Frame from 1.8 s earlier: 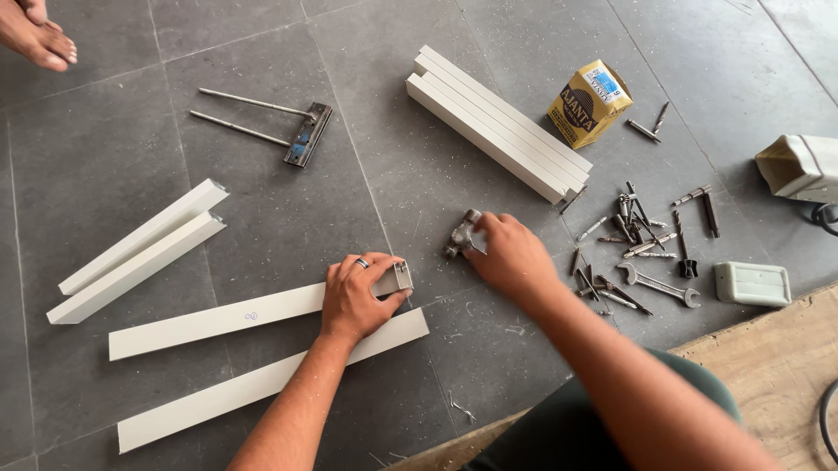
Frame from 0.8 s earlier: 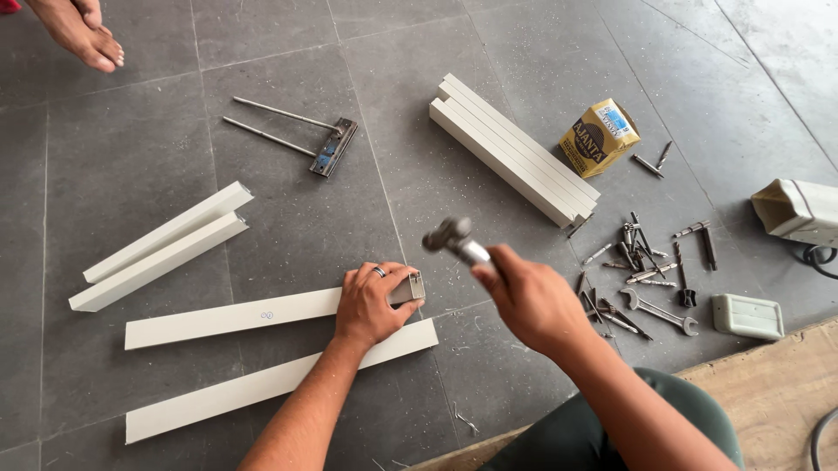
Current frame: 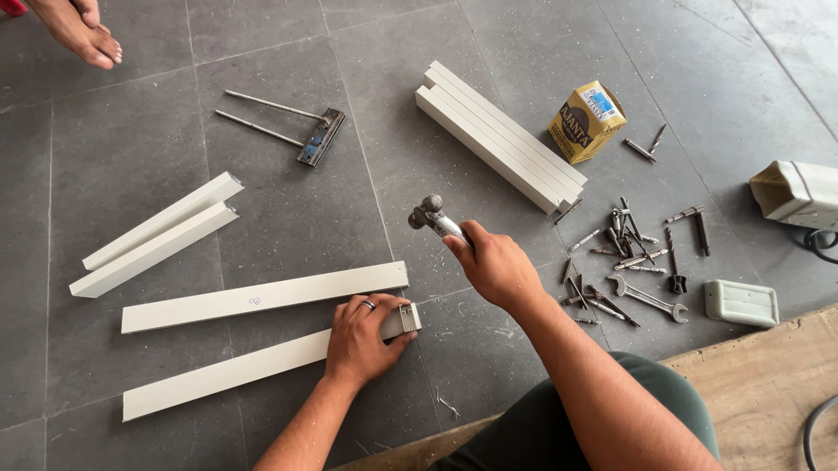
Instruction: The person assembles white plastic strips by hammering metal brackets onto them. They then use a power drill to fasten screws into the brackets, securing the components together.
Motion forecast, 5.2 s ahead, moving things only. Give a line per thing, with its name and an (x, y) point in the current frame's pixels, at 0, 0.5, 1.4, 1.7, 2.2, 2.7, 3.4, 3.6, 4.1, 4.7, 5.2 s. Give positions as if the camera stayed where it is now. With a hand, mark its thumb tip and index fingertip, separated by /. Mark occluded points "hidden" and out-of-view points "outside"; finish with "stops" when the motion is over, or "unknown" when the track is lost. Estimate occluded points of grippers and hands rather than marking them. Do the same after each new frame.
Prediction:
ball-peen hammer with metal handle: (474, 255) (477, 252) (511, 308) (533, 282) (518, 301) stops
small metal bracket: (405, 318) (406, 318) (412, 317) (400, 297) (424, 306) (444, 304) (473, 302) (473, 302) (430, 296) (482, 297) (471, 304)
long white plastic strip: (264, 297) (264, 297) (264, 297) (264, 297) (264, 297) (265, 303) (243, 344) (246, 381) (239, 379) (243, 359) (269, 352)
long white plastic strip: (270, 360) (270, 360) (270, 360) (270, 360) (270, 360) (260, 332) (264, 327) (263, 346) (290, 339) (262, 326) (271, 324)
left hand: (413, 336)/(403, 305) (418, 337)/(406, 305) (423, 333)/(414, 301) (415, 311)/(394, 283) (433, 340)/(408, 279) (301, 322)/(302, 274) (266, 279)/(208, 316) (258, 322)/(201, 375) (369, 356)/(338, 298) (375, 351)/(345, 285) (404, 327)/(361, 268)
right hand: (445, 239)/(462, 237) (444, 238)/(460, 239) (458, 301)/(481, 288) (477, 258)/(502, 253) (424, 303)/(432, 286) (437, 296)/(452, 266) (334, 362)/(325, 319) (344, 329)/(331, 315) (426, 303)/(433, 285) (424, 303)/(414, 278) (470, 314)/(466, 287)

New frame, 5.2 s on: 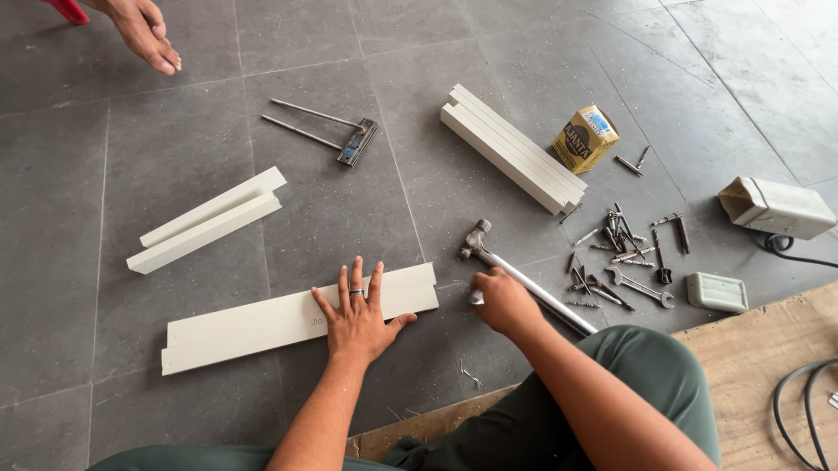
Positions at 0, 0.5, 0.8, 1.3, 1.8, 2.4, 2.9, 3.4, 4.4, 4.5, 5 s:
ball-peen hammer with metal handle: (526, 284) (526, 284) (526, 284) (526, 284) (526, 284) (526, 284) (526, 284) (526, 284) (516, 303) (509, 304) (524, 273)
small metal bracket: (477, 298) (445, 289) (449, 287) (435, 307) (425, 307) (424, 314) stops
left hand: (417, 318)/(378, 263) (406, 318)/(404, 285) (414, 321)/(407, 292) (422, 331)/(410, 284) (435, 328)/(421, 291) (429, 330)/(419, 301) stops
right hand: (475, 308)/(472, 284) (446, 297)/(442, 283) (445, 294)/(445, 283) (446, 310)/(427, 312) (468, 278)/(446, 260) (464, 260)/(446, 249) (460, 261)/(443, 250) (466, 259)/(447, 248) (490, 318)/(497, 315) (477, 317)/(481, 295) (485, 264)/(492, 261)

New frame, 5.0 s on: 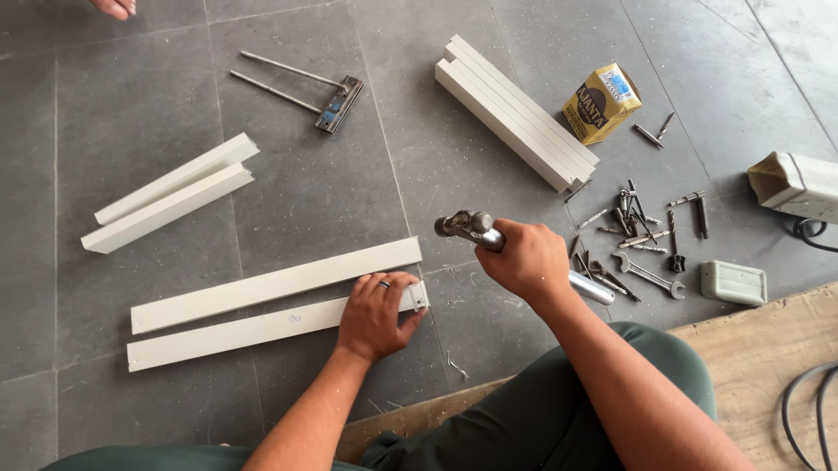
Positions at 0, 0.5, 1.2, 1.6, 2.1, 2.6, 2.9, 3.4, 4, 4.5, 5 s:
small metal bracket: (415, 296) (400, 259) (403, 254) (402, 255) (390, 240) (394, 241) stops
left hand: (424, 309)/(411, 278) (409, 274)/(390, 243) (414, 270)/(406, 239) (413, 273)/(406, 241) (398, 253)/(387, 229) (402, 255)/(393, 228) (402, 256)/(393, 229) (401, 258)/(393, 229) (402, 260)/(393, 230) stops
right hand: (484, 245)/(492, 241) (484, 234)/(490, 235) (477, 246)/(482, 244) (477, 248)/(480, 244) (473, 245)/(488, 237) (423, 239)/(417, 230) (422, 242)/(418, 236) (419, 242)/(417, 236) (413, 244)/(428, 246) (415, 239)/(418, 239) (438, 205)/(434, 190)

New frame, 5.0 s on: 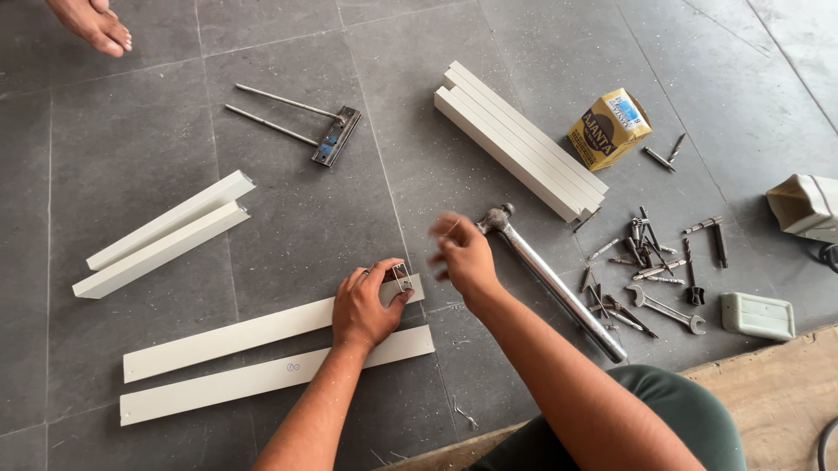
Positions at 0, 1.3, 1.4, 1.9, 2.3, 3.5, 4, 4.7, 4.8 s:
ball-peen hammer with metal handle: (551, 281) (551, 281) (551, 281) (551, 281) (546, 282) (546, 270) (535, 294) stops
small metal bracket: (402, 279) (407, 288) (406, 287) (406, 288) (407, 287) (396, 268) (362, 310) (358, 320) (365, 323)
left hand: (411, 292)/(399, 262) (419, 307)/(408, 276) (419, 307)/(408, 276) (418, 307)/(407, 276) (418, 305)/(408, 275) (414, 279)/(394, 252) (372, 326)/(349, 297) (373, 338)/(350, 306) (379, 341)/(356, 309)
right hand: (441, 236)/(437, 220) (493, 218)/(493, 208) (496, 218)/(495, 208) (498, 219)/(500, 209) (523, 261)/(525, 242) (484, 252)/(506, 246) (439, 336)/(428, 288) (460, 283)/(456, 276) (453, 303)/(453, 294)

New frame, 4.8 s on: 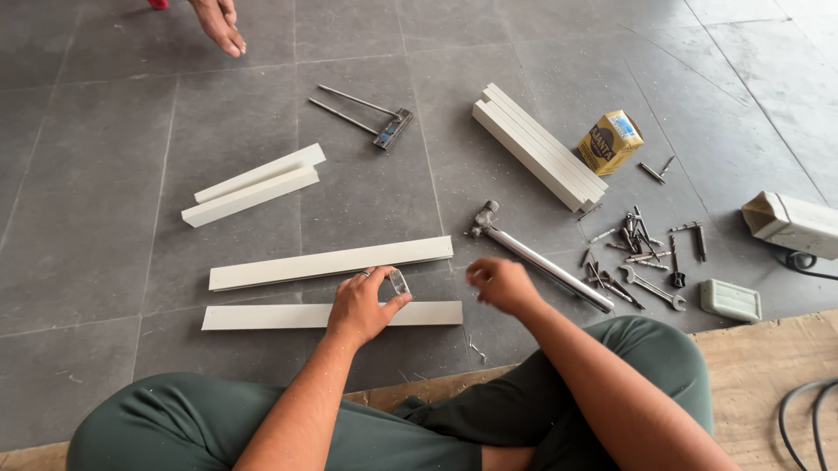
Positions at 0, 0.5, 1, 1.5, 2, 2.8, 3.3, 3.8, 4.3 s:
small metal bracket: (398, 283) (396, 280) (394, 275) (391, 284) (439, 286) (433, 278) stops
long white plastic strip: (331, 263) (331, 261) (339, 245) stops
left hand: (408, 297)/(391, 272) (407, 294)/(388, 268) (405, 287)/(387, 260) (412, 286)/(381, 284) (456, 298)/(431, 288) (443, 291)/(429, 264) stops
right hand: (471, 280)/(471, 275) (449, 270)/(444, 239) (461, 232)/(462, 229) (458, 286)/(459, 257) (446, 280)/(444, 276) (451, 295)/(452, 291) (451, 290)/(455, 288) (465, 284)/(470, 281) (456, 291)/(458, 290)

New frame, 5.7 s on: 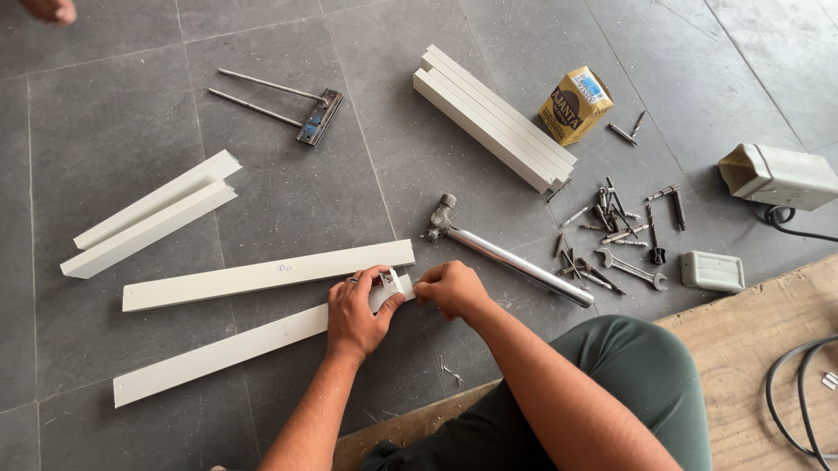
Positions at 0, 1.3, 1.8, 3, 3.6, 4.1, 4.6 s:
ball-peen hammer with metal handle: (509, 259) (509, 259) (509, 259) (492, 247) (504, 271) (503, 238) (499, 235)
small metal bracket: (390, 281) (397, 292) (394, 296) (400, 293) (405, 292) (393, 267) (389, 246)
left hand: (405, 295)/(386, 270) (409, 307)/(395, 277) (406, 313)/(391, 282) (410, 309)/(398, 279) (414, 306)/(402, 276) (406, 281)/(387, 253) (400, 263)/(390, 234)
right hand: (420, 290)/(420, 290) (486, 232)/(484, 226) (458, 234)/(459, 229) (459, 238)/(468, 231) (436, 276)/(448, 257) (448, 221)/(465, 213) (443, 220)/(460, 216)

